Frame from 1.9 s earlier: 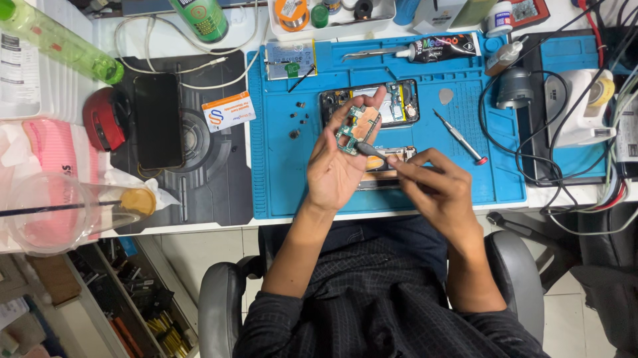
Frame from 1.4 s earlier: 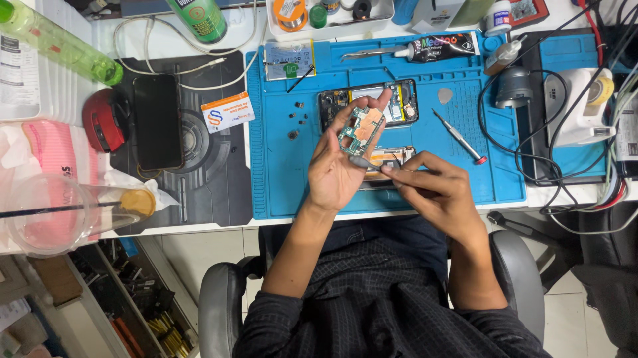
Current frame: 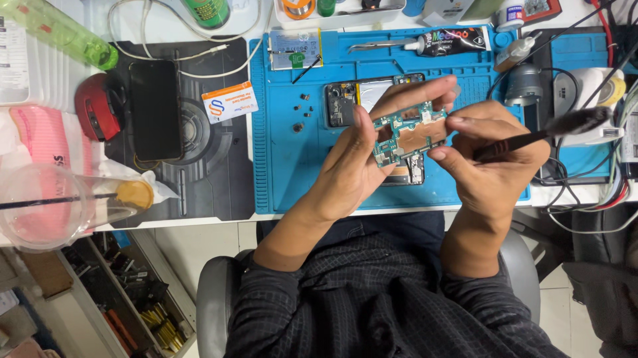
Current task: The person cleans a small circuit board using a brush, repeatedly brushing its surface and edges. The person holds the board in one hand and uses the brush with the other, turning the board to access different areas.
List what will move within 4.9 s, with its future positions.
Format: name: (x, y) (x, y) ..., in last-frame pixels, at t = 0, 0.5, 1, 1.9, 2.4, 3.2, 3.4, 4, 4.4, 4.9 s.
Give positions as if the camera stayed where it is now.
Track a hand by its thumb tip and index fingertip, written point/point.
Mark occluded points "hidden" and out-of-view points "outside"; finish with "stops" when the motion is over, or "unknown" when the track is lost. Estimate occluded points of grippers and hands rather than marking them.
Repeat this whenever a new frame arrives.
green motherboard with copper shield: (411, 133) (414, 138) (417, 135) (402, 120) (402, 122) (399, 122) (396, 123) (392, 117) (384, 116) (383, 115)
black toothbrush: (540, 135) (544, 154) (546, 134) (422, 162) (423, 151) (427, 127) (431, 128) (431, 145) (442, 139) (450, 137)
left hand: (353, 112)/(437, 97) (354, 111)/(437, 112) (383, 142)/(416, 87) (395, 141)/(386, 99) (391, 140)/(390, 101) (391, 144)/(388, 99) (389, 144)/(386, 99) (386, 140)/(377, 95) (379, 140)/(364, 99) (378, 140)/(361, 101)
right hand: (430, 152)/(456, 123) (431, 158)/(462, 137) (443, 152)/(460, 130) (414, 163)/(434, 132) (429, 162)/(424, 142) (428, 142)/(424, 122) (433, 139)/(430, 116) (431, 156)/(432, 136) (436, 152)/(446, 130) (441, 149)/(453, 129)

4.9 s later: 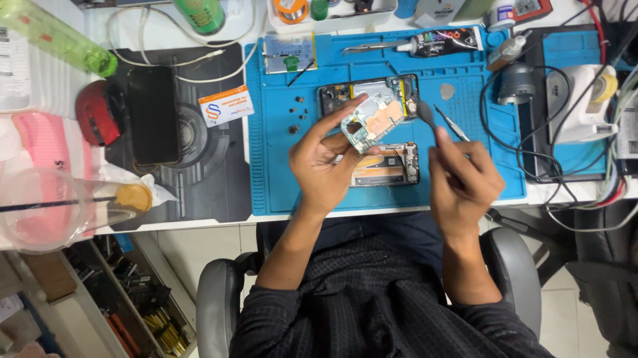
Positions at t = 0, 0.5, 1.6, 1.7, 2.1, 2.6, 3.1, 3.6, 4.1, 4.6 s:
green motherboard with copper shield: (373, 117) (376, 117) (390, 127) (391, 129) (383, 118) (386, 120) (386, 119) (386, 116) (385, 116) (382, 111)
black toothbrush: (440, 137) (436, 137) (408, 156) (405, 154) (404, 152) (405, 149) (404, 149) (397, 156) (396, 156) (401, 151)
left hand: (369, 141)/(351, 104) (375, 143)/(355, 106) (365, 131)/(382, 122) (364, 131)/(389, 122) (359, 127)/(382, 128) (362, 129)/(388, 111) (360, 127)/(389, 115) (355, 124)/(384, 130) (352, 121)/(385, 121) (350, 119)/(380, 121)
right hand: (432, 149)/(442, 129) (430, 152)/(439, 130) (403, 160)/(406, 144) (403, 158)/(404, 143) (403, 162)/(399, 142) (410, 159)/(407, 136) (404, 159)/(403, 137) (398, 167)/(394, 143) (398, 170)/(391, 145) (403, 165)/(397, 143)

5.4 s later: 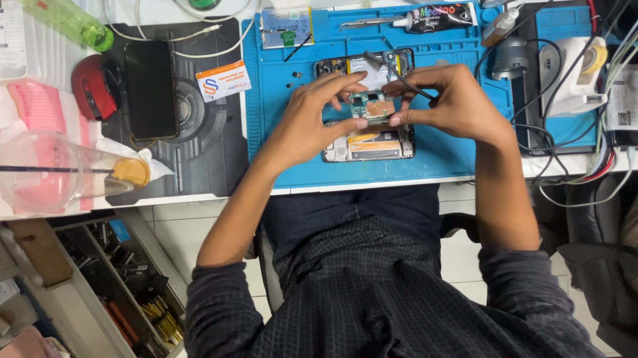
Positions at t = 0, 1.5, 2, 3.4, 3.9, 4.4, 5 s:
green motherboard with copper shield: (373, 109) (291, 129) (290, 116) stops
black toothbrush: (407, 85) (446, 56) (430, 48) (404, 52) hidden hidden (408, 88)
small narrow teal circuit board: (391, 64) (391, 64) (391, 64) (378, 98) (376, 95) (375, 88) (365, 90)
left hand: (365, 125)/(366, 78) (292, 157)/(278, 117) (290, 137)/(275, 100) (378, 121)/(371, 67) (371, 108)/(374, 85) (369, 102)/(370, 72) (366, 99)/(361, 67)
right hand: (392, 125)/(389, 95) (444, 71)/(446, 60) (413, 67)/(423, 59) (387, 87)/(384, 92) outside outside (413, 105)/(405, 79)

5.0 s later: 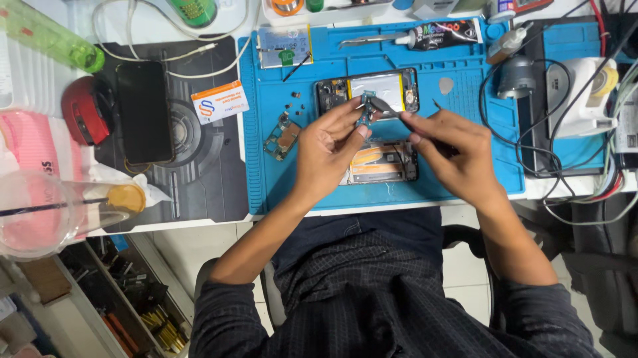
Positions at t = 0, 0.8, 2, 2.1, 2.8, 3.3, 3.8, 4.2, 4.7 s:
black toothbrush: (411, 121) (412, 129) (400, 148) (404, 139) (402, 140) (405, 137) (416, 123) (416, 127) (427, 124)
small narrow teal circuit board: (366, 109) (375, 118) (381, 123) (381, 119) (382, 119) (380, 118) (379, 134) stops
left hand: (367, 130)/(362, 94) (373, 141)/(372, 109) (376, 148)/(381, 110) (376, 146)/(378, 109) (376, 147)/(377, 108) (376, 147)/(374, 108) (377, 151)/(379, 112) stops
right hand: (416, 139)/(408, 113) (422, 146)/(408, 122) (413, 159)/(397, 138) (413, 156)/(398, 134) (413, 156)/(397, 136) (418, 153)/(401, 130) (423, 141)/(411, 118) (426, 145)/(413, 120) (437, 140)/(427, 121)

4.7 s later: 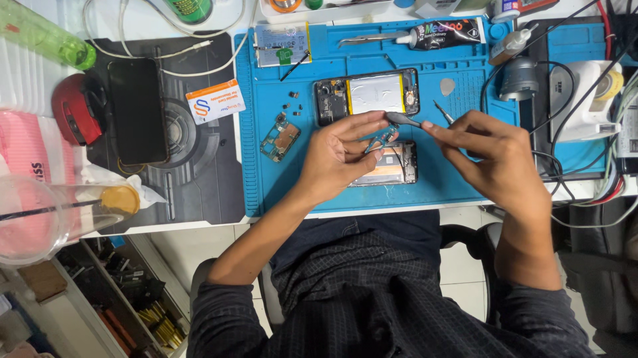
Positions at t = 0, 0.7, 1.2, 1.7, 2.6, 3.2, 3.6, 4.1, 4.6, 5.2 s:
black toothbrush: (429, 127) (431, 125) (435, 126) (443, 119) (434, 123) (419, 146) (430, 132) (433, 123) (452, 112) (461, 145)
small narrow teal circuit board: (383, 138) (391, 138) (390, 136) (390, 133) (389, 133) (391, 127) (389, 129) (388, 132) (395, 139) (406, 180)
left hand: (377, 157)/(380, 115) (381, 156)/(388, 117) (380, 154)/(384, 113) (381, 155)/(386, 118) (381, 153)/(385, 116) (381, 152)/(385, 115) (382, 151)/(384, 113) (383, 152)/(387, 115) (387, 161)/(394, 121) (392, 208)/(410, 159)
right hand: (438, 144)/(429, 124) (441, 142)/(431, 121) (443, 144)/(434, 123) (449, 135)/(440, 114) (439, 144)/(429, 126) (436, 156)/(424, 137) (439, 149)/(428, 128) (446, 139)/(435, 115) (441, 139)/(457, 100) (428, 173)/(423, 155)

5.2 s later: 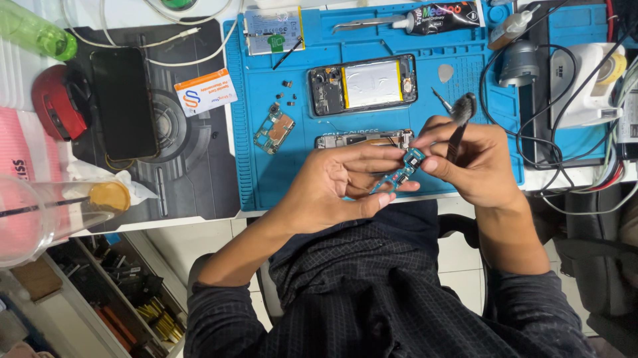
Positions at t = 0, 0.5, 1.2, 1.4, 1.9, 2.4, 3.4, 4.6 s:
black toothbrush: (457, 134) (458, 136) (470, 126) (470, 126) (467, 128) (473, 131) (463, 152) (470, 161)
left hand: (387, 202)/(404, 151) (381, 205)/(398, 156) (382, 193)/(391, 143) (381, 188)/(390, 143) (381, 184)/(387, 148) (380, 178)/(383, 148) (377, 175)/(378, 168) (382, 172)/(390, 160)
right hand: (422, 165)/(418, 146) (426, 172)/(427, 154) (431, 165)/(438, 148) (431, 164)/(438, 145) (429, 163)/(437, 145) (428, 165)/(438, 145) (427, 170)/(433, 164) (427, 156)/(437, 153)

